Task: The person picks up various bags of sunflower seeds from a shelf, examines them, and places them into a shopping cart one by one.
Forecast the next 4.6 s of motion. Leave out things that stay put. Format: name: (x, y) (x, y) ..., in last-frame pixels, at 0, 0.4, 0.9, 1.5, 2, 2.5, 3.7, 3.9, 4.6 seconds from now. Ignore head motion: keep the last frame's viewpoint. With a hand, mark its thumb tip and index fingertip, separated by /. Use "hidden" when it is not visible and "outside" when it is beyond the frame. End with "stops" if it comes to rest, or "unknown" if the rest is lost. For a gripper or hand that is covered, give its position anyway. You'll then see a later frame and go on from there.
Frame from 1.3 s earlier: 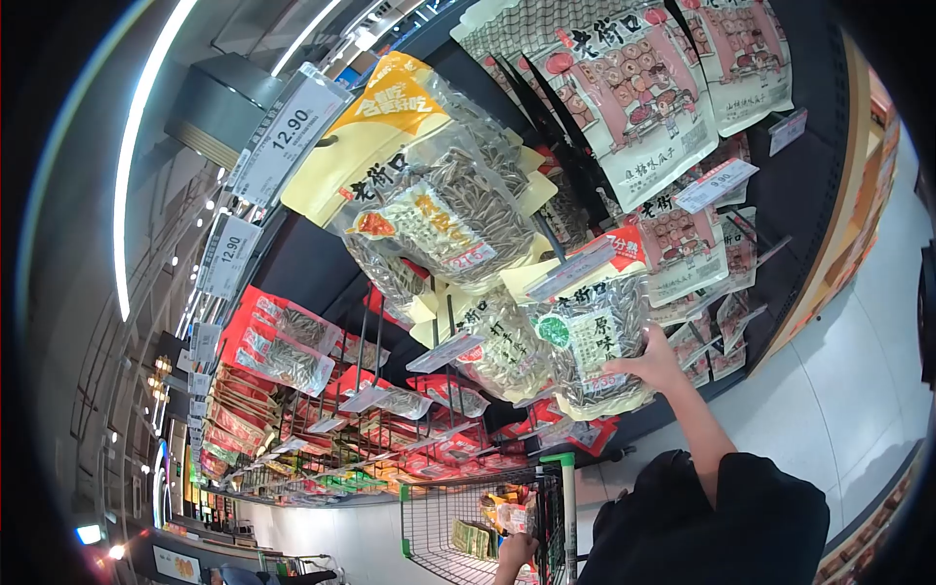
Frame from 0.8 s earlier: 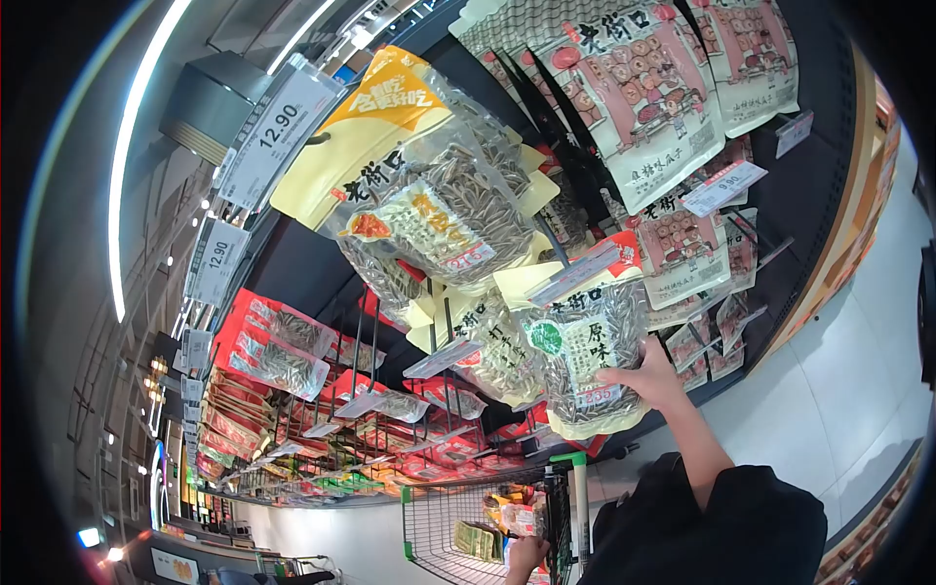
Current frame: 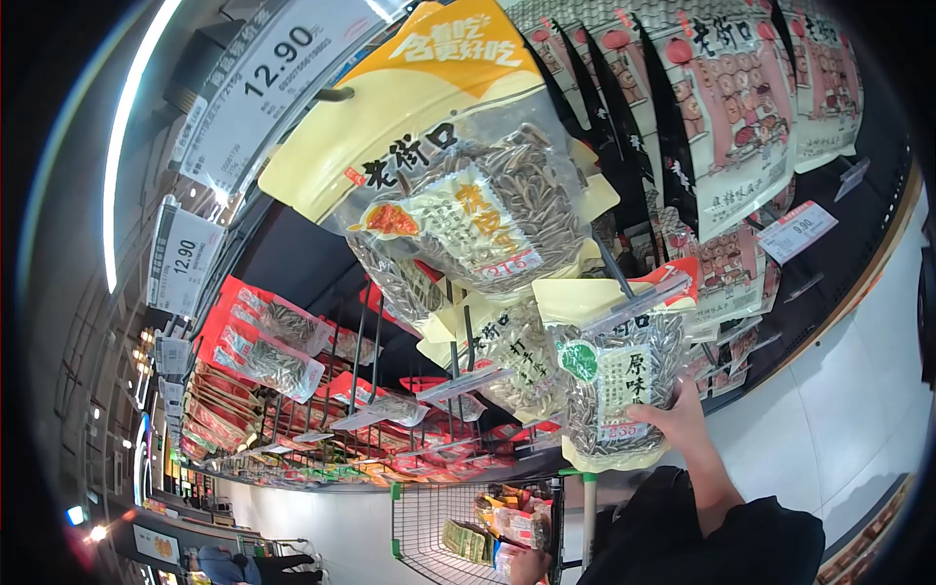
sunflower seed bag with green badge and red corner: (617, 373) (610, 364) (610, 364) (629, 324) (629, 258) stops
sunflower seed bag with green badge and red corner: hidden hidden hidden hidden (526, 555) outside (621, 376) (627, 364) (637, 377)
left hand: (548, 557)/(542, 559) (543, 556)/(536, 559) (541, 557)/(535, 561) (541, 556)/(533, 558) (518, 573)/(509, 579) outside (599, 526)/(571, 507) (595, 525)/(575, 508) (594, 521)/(579, 512)
right hand: (630, 409)/(636, 376) (622, 406)/(630, 373) (627, 405)/(633, 370) (628, 354)/(636, 321) (655, 354)/(686, 320) outside/(542, 575) (647, 399)/(653, 344) (644, 378)/(655, 334) (651, 378)/(660, 335)

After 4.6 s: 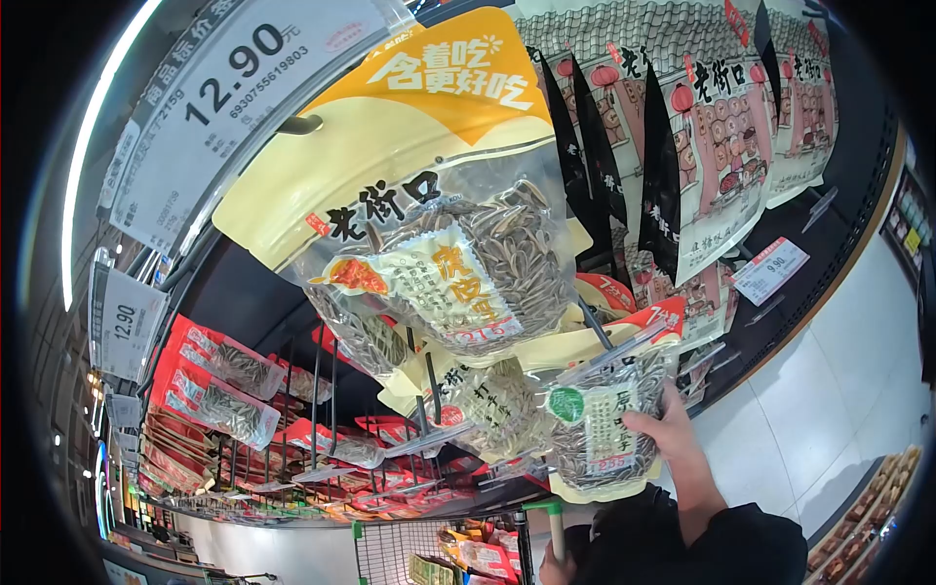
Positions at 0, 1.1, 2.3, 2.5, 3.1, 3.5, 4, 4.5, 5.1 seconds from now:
sunflower seed bag with green badge and red corner: (607, 414) (593, 424) (577, 332) (579, 345) (585, 352) stops
wire shopping cart with green trim: (445, 553) (449, 560) (487, 554) (483, 557) (464, 555) (455, 553) (444, 539) (443, 534) (426, 540)
left hand: (569, 548)/(552, 542) (567, 553)/(555, 546) (569, 561)/(554, 555) (568, 571)/(551, 562) unknown
right hand: (624, 418)/(630, 374) (615, 418)/(616, 378) (609, 361)/(634, 332) (608, 430)/(638, 403) unknown

